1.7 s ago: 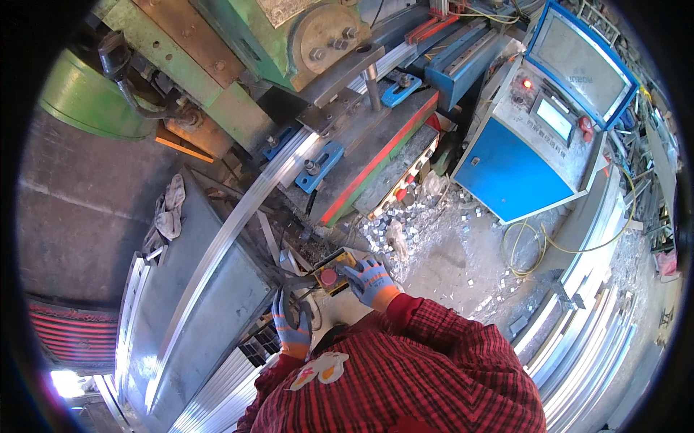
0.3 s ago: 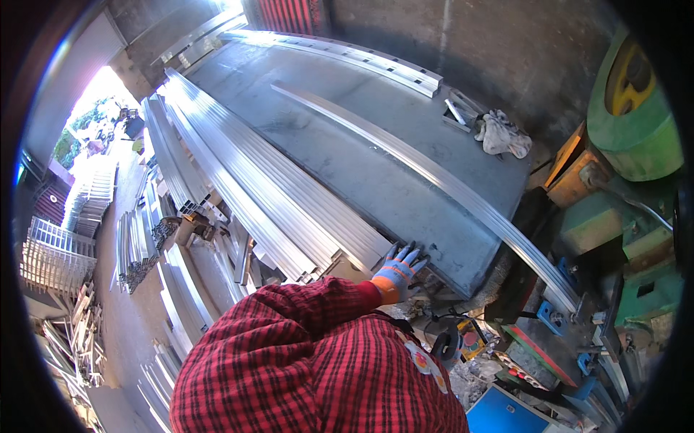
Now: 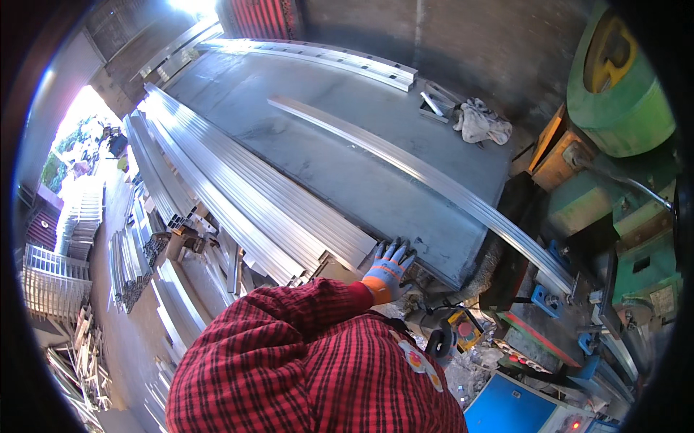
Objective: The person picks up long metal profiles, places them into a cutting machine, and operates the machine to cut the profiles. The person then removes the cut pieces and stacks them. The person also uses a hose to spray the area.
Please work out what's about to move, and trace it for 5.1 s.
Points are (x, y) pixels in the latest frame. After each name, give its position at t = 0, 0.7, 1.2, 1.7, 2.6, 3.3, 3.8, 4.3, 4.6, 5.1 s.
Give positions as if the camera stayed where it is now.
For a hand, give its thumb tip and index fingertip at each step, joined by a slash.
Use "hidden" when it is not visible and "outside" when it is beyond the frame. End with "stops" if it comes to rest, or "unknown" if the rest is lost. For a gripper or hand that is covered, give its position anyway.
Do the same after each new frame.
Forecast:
left hand: (411, 285)/(412, 254) (411, 290)/(412, 255) (408, 293)/(408, 256) (403, 294)/(408, 252) stops
right hand: (440, 334)/(445, 323) (438, 337)/(445, 324) (434, 335)/(444, 325) (433, 333)/(442, 322) (432, 331)/(441, 320) (455, 352)/(467, 342) (449, 347)/(465, 335) (453, 336)/(468, 324) (430, 328)/(443, 313) (430, 326)/(443, 312)

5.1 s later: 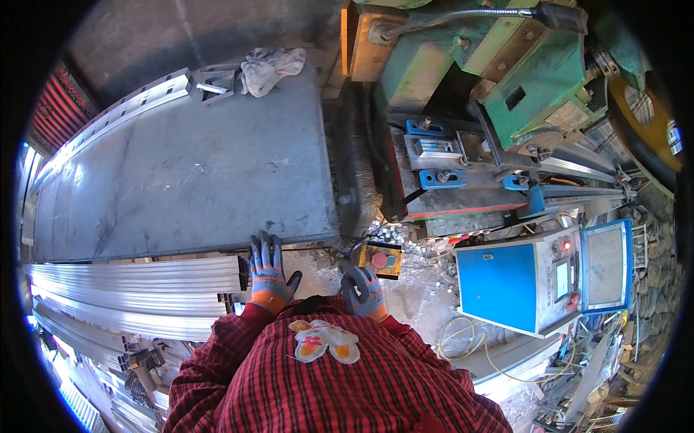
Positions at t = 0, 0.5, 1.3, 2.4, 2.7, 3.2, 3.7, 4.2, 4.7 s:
left hand: (299, 276)/(274, 240) (299, 275)/(275, 238) (301, 274)/(274, 239) (306, 268)/(286, 235) (306, 265)/(288, 234) (307, 268)/(286, 235) (300, 274)/(274, 237) stops
right hand: (347, 283)/(345, 264) (348, 284)/(348, 264) (350, 282)/(350, 263) (355, 274)/(355, 261) (353, 271)/(352, 258) (355, 276)/(355, 263) (349, 283)/(350, 266) stops

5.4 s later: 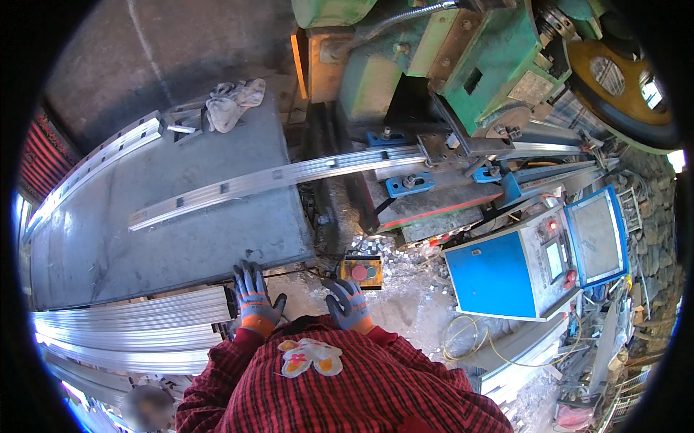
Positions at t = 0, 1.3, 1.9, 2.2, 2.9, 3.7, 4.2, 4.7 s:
right hand: (330, 299)/(327, 282) (327, 298)/(324, 282) (328, 299)/(327, 281) (327, 300)/(328, 283) (325, 303)/(326, 288) (325, 303)/(328, 287) (339, 313)/(333, 303) (349, 339)/(345, 329)

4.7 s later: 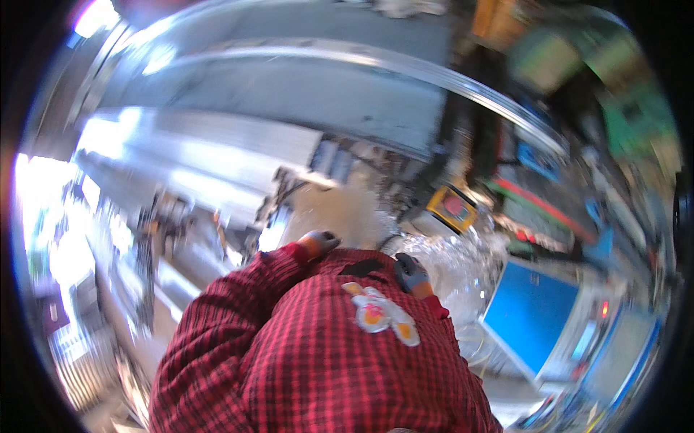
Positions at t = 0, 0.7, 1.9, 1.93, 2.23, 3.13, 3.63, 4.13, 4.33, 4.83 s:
orange air blow gun with yellow hose: hidden (565, 400) (567, 390) (565, 378) (477, 317) (324, 252) (328, 216) (314, 234) (316, 232) (317, 229)
left hand: (339, 242)/(336, 242) (343, 231)/(342, 233) (506, 381)/(512, 370) (513, 387)/(519, 376) (474, 346)/(471, 336) (336, 363)/(330, 357) (341, 362)/(336, 356) stops
right hand: (395, 267)/(397, 257) (467, 361)/(469, 363) (534, 425)/(538, 419) (528, 413)/(533, 406) (483, 364)/(491, 347) (321, 251)/(326, 257) (314, 234)/(319, 239) (310, 245)/(312, 245) stops

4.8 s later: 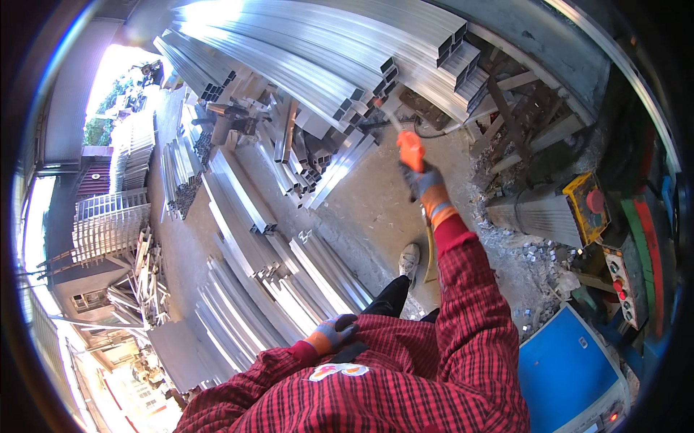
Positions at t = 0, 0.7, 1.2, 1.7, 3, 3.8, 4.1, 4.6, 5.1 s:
orange air blow gun with yellow hose: (411, 150) (398, 141) (397, 148) (399, 154) (392, 169) (414, 151) (421, 141) (435, 153) (418, 144)
right hand: (396, 167)/(398, 168) (387, 157)/(391, 157) (386, 164)/(390, 174) (387, 169)/(389, 176) (382, 185)/(385, 186) (403, 164)/(405, 165) (416, 157)/(419, 159) (414, 163)/(415, 168) (409, 155)/(410, 158)

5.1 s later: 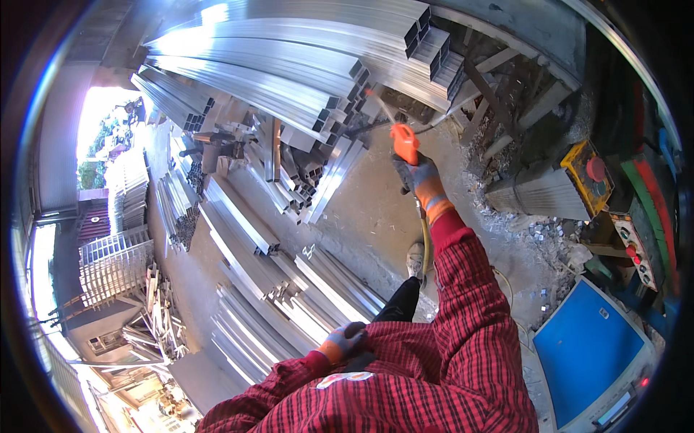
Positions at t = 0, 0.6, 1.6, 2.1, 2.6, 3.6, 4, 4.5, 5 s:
orange air blow gun with yellow hose: (404, 142) (412, 138) (419, 122) (421, 123) (389, 149) (478, 118) (492, 120) (487, 139) (463, 91)
left hand: (366, 332)/(366, 325) (368, 334)/(368, 326) (368, 333)/(366, 324) (367, 330)/(367, 320) (366, 330)/(366, 322) (380, 331)/(379, 319) (386, 331)/(385, 318) stops
right hand: (397, 154)/(399, 157) (397, 152)/(399, 158) (403, 139)/(405, 146) (402, 136)/(406, 150) (386, 159)/(388, 165) (461, 137)/(464, 144) (480, 149)/(480, 154) (484, 153)/(479, 158) (452, 121)/(449, 121)

